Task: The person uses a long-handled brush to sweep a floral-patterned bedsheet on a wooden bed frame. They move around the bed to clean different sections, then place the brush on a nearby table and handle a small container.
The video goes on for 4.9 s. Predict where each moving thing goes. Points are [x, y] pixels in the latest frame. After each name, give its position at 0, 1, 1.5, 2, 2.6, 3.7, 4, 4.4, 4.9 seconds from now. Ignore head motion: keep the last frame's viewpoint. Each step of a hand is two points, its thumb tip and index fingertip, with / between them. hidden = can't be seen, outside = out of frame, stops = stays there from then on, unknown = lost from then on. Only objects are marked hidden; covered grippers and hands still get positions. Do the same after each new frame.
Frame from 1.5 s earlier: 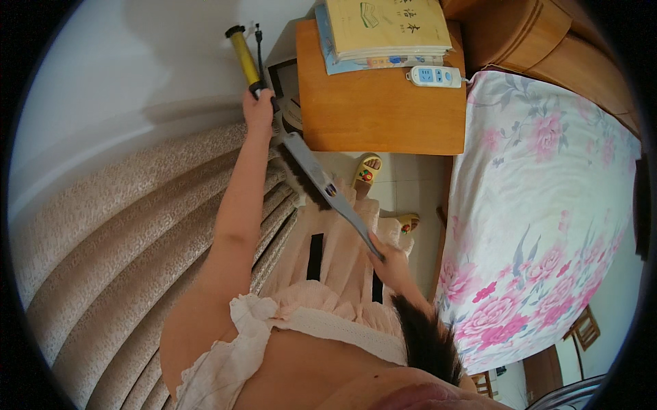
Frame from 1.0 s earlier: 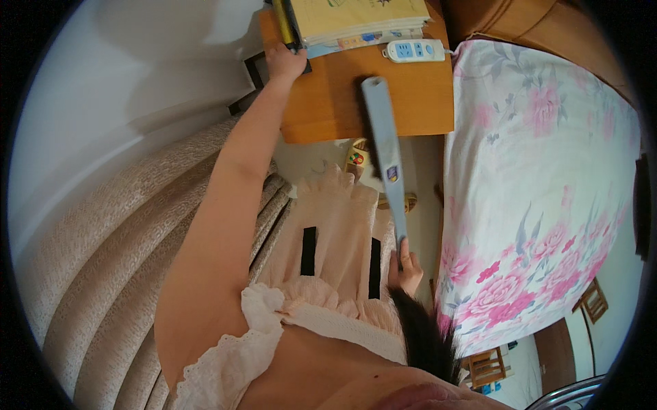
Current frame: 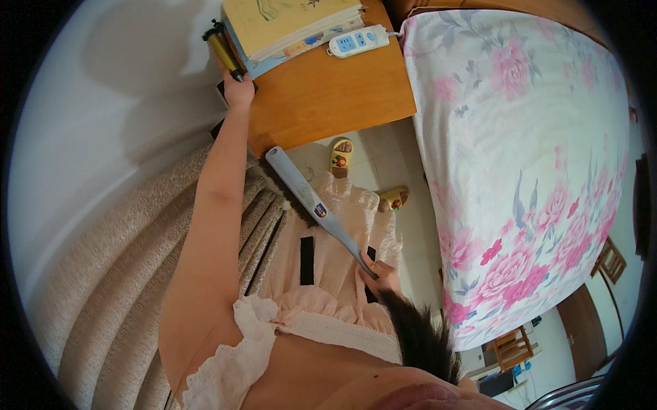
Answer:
grey long-handled brush: [316, 208] [433, 170] [422, 24] [451, 34] [478, 124] [348, 145] [282, 181] [405, 169] [436, 164]
left hand: [247, 71]/[227, 71] [331, 61]/[324, 53] [333, 68]/[326, 60] [324, 96]/[315, 78] [325, 99]/[318, 82] [220, 152]/[210, 149] [240, 153]/[238, 147] [279, 149]/[277, 144] [372, 83]/[370, 74]
right hand: [365, 272]/[364, 253] [407, 254]/[424, 241] [462, 120]/[464, 90] [508, 147]/[509, 110] [482, 229]/[494, 206] [358, 237]/[363, 213] [336, 261]/[334, 236] [400, 270]/[417, 250] [411, 238]/[428, 229]

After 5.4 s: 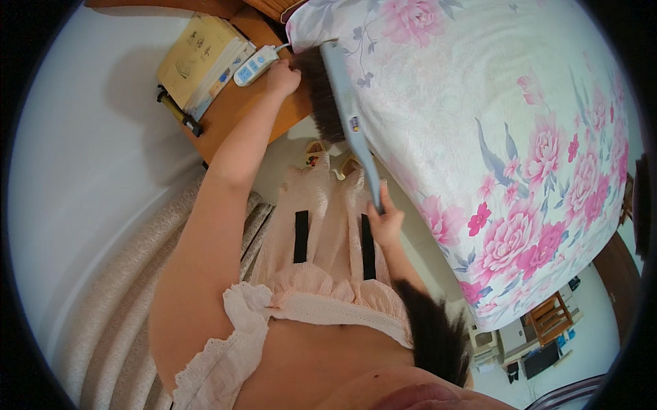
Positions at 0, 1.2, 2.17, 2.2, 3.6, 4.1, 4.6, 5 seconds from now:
grey long-handled brush: [349, 121] [399, 77] [455, 93] [453, 91] [476, 94] [376, 59] [439, 80] [503, 160]
left hand: [297, 69]/[292, 62] [289, 43]/[290, 43] [290, 43]/[285, 43] [289, 45]/[285, 46] [303, 15]/[297, 18] [297, 13]/[288, 15] [294, 9]/[287, 10] [401, 55]/[409, 36]
right hand: [379, 199]/[393, 180] [410, 168]/[423, 150] [428, 159]/[442, 150] [428, 159]/[441, 149] [438, 152]/[456, 148] [394, 138]/[406, 122] [414, 151]/[424, 143] [455, 215]/[469, 214]

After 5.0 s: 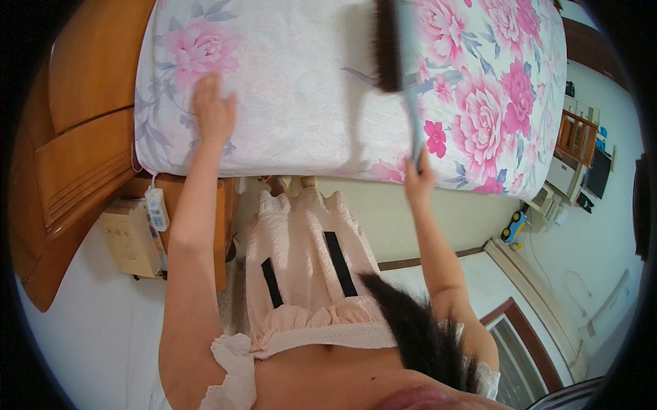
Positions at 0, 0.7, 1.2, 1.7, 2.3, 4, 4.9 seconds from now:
grey long-handled brush: [406, 74] [286, 195] [365, 177] [384, 199] [391, 240] [467, 330] [477, 297]
left hand: [230, 96]/[219, 76] [209, 153]/[194, 145] unknown
right hand: [406, 163]/[419, 149] [354, 241]/[349, 218] [394, 246]/[404, 217] [386, 263]/[400, 240] [361, 293]/[379, 279] [416, 356]/[419, 344] [441, 322]/[440, 312]

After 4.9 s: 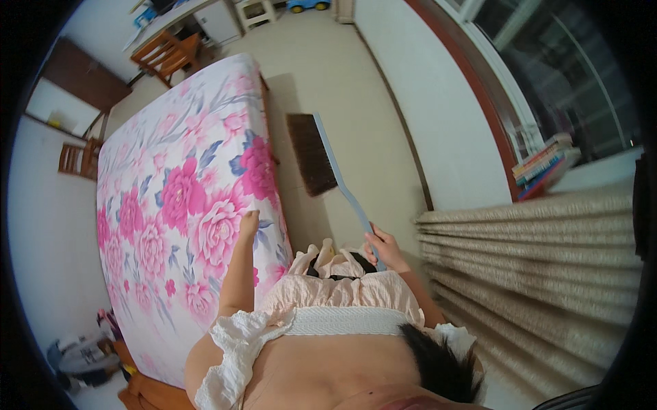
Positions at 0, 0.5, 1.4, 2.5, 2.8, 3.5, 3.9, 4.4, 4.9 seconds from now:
grey long-handled brush: [334, 179] [235, 215] [223, 94] [255, 11] outside [199, 1] outside stops
left hand: [266, 209]/[264, 212] [260, 256]/[262, 257] [246, 172]/[248, 176] [243, 61]/[245, 63] [254, 10]/[258, 13] [204, 1]/[205, 4] [211, 1]/[208, 5] [218, 3]/[212, 7] [221, 1]/[214, 4]
right hand: [373, 238]/[369, 228] [287, 231]/[277, 221] [261, 110]/[256, 109] [272, 27]/[271, 26] [265, 3]/[262, 2] outside outside outside [244, 4]/[246, 5]

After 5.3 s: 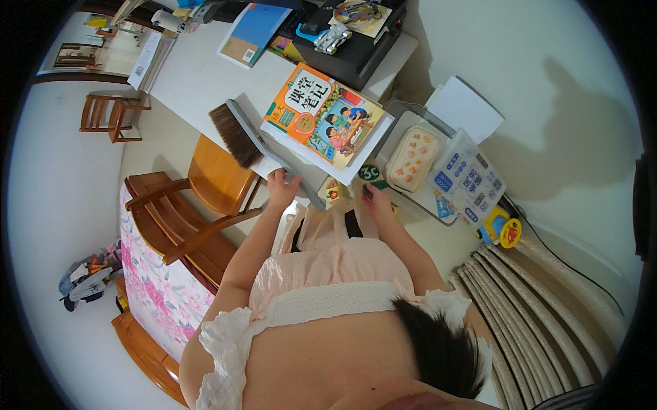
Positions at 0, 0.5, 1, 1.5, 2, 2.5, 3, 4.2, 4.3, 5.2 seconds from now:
green and tan 3C package: [370, 174] [369, 178] [340, 155] [358, 143] [293, 130] [266, 146] [281, 134] [368, 15] [369, 16] [356, 19]
tape roll and pens bunch: [358, 13] [358, 13] [358, 13] [358, 13] [357, 10] [360, 12] [356, 12] [470, 45] [468, 44] [347, 5]
left hand: [299, 179]/[284, 170] [335, 162]/[348, 160] [321, 150]/[324, 145] [323, 102]/[309, 85] [274, 118]/[269, 108] [247, 138]/[243, 132] [260, 125]/[256, 120] [341, 2]/[338, 9] [344, 6]/[335, 10] [348, 48]/[332, 27]
right hand: [371, 183]/[371, 184] [393, 192]/[386, 185] [361, 163]/[358, 164] [376, 150]/[376, 150] [378, 32]/[375, 16] [379, 30]/[368, 17] [376, 27]/[370, 17] [465, 80]/[469, 68] [464, 80]/[467, 68] [360, 18]/[360, 9]

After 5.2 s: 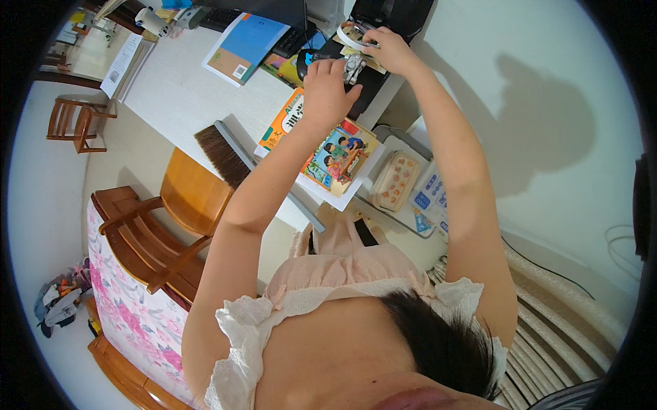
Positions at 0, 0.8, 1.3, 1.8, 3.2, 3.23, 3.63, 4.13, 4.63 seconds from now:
cream patterned pencil case: [395, 181] [395, 181] [395, 181] [395, 181] [389, 176] [389, 176] [383, 174] [387, 200] [376, 226]
clear plastic case with blue print: [431, 197] [431, 197] [431, 197] [431, 197] [436, 196] [435, 195] [431, 197] [463, 211] [411, 199]
left hand: [357, 85]/[344, 62] [352, 82]/[344, 65] [349, 85]/[341, 66] [351, 93]/[342, 70] [382, 200]/[366, 176] [383, 199]/[365, 175] [383, 193]/[359, 171] [380, 214]/[375, 205] [366, 245]/[366, 232]
right hand: [364, 50]/[365, 40] [375, 32]/[376, 24] [373, 32]/[374, 28] [426, 110]/[429, 103] [448, 232]/[446, 232] [446, 231]/[445, 231] [445, 234]/[445, 230] [464, 255]/[464, 251] [430, 234]/[432, 229]

